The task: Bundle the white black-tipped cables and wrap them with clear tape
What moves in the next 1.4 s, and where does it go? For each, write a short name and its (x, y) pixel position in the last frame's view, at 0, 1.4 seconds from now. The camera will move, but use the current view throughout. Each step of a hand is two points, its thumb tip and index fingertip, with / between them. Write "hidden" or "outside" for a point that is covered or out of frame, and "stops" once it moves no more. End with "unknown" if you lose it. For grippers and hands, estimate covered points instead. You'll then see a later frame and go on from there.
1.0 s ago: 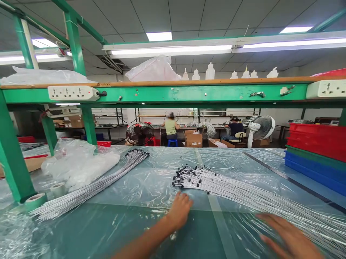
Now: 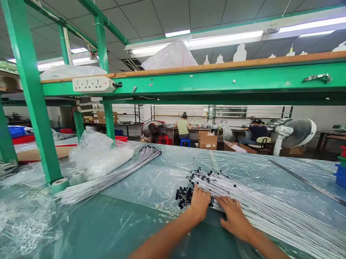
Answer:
bunch of white black-tipped cables: (214, 202) (231, 144)
left hand: (204, 208)/(207, 196) (240, 205)/(228, 183)
right hand: (226, 217)/(214, 197) (239, 169)/(241, 177)

